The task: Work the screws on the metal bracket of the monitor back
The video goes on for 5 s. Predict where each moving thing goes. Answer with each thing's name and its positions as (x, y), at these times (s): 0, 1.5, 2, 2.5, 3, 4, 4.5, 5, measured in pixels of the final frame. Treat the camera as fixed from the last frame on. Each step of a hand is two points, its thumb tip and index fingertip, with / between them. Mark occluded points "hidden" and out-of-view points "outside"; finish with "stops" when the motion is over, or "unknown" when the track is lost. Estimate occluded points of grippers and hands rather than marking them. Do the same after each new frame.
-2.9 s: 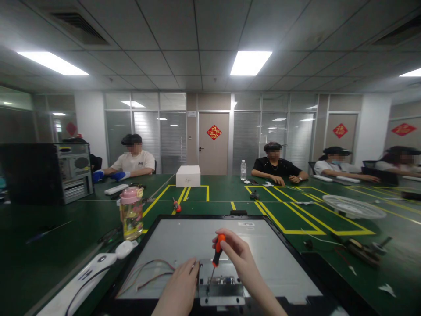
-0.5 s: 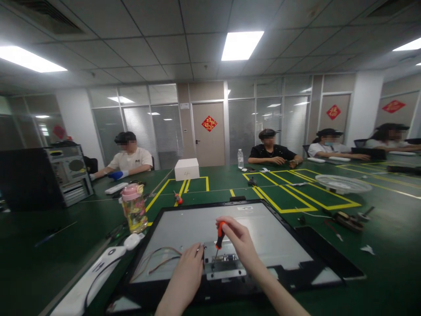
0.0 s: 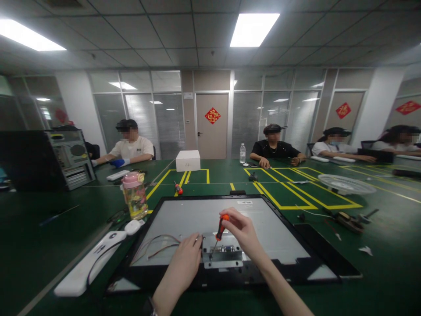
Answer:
orange and black screwdriver: (220, 233) (221, 229) (221, 232) (220, 231) (220, 232) (239, 225) (237, 229) (241, 228)
right hand: (222, 219)/(219, 216) (227, 217)/(219, 210) (225, 219)/(221, 217) (225, 218)/(221, 214) (223, 224)/(219, 213) (236, 214)/(235, 204) (235, 217)/(233, 211) (247, 208)/(243, 213)

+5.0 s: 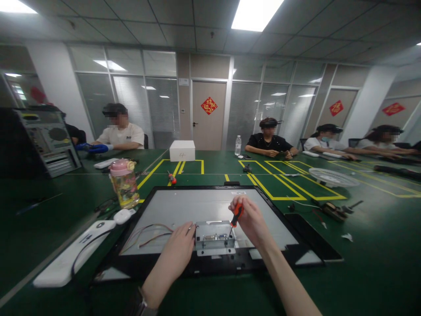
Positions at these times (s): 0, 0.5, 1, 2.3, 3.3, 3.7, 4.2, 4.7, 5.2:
right hand: (243, 198)/(239, 203) (239, 198)/(236, 207) (236, 199)/(233, 209) (239, 199)/(233, 210) (239, 199)/(234, 209) (236, 200)/(232, 212) (237, 201)/(232, 210) stops

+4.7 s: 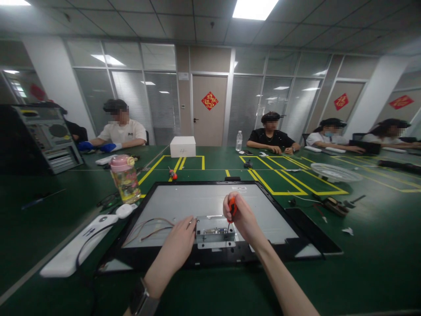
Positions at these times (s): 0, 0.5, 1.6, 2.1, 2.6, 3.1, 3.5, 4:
right hand: (235, 194)/(230, 203) (237, 194)/(230, 203) (239, 198)/(230, 188) (239, 200)/(230, 191) stops

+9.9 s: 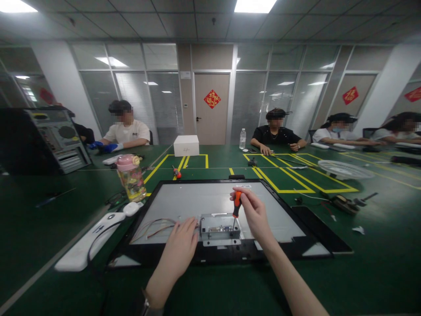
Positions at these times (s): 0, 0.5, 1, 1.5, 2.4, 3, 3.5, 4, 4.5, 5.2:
left hand: (195, 233)/(199, 222) (195, 233)/(198, 222) (196, 221)/(201, 213) stops
right hand: (240, 193)/(232, 191) (241, 194)/(233, 192) (239, 193)/(233, 189) (239, 195)/(235, 193) (240, 196)/(233, 192) (234, 199)/(234, 197) (238, 196)/(235, 199) (238, 197)/(236, 196) (237, 199)/(235, 200) (244, 192)/(235, 190)

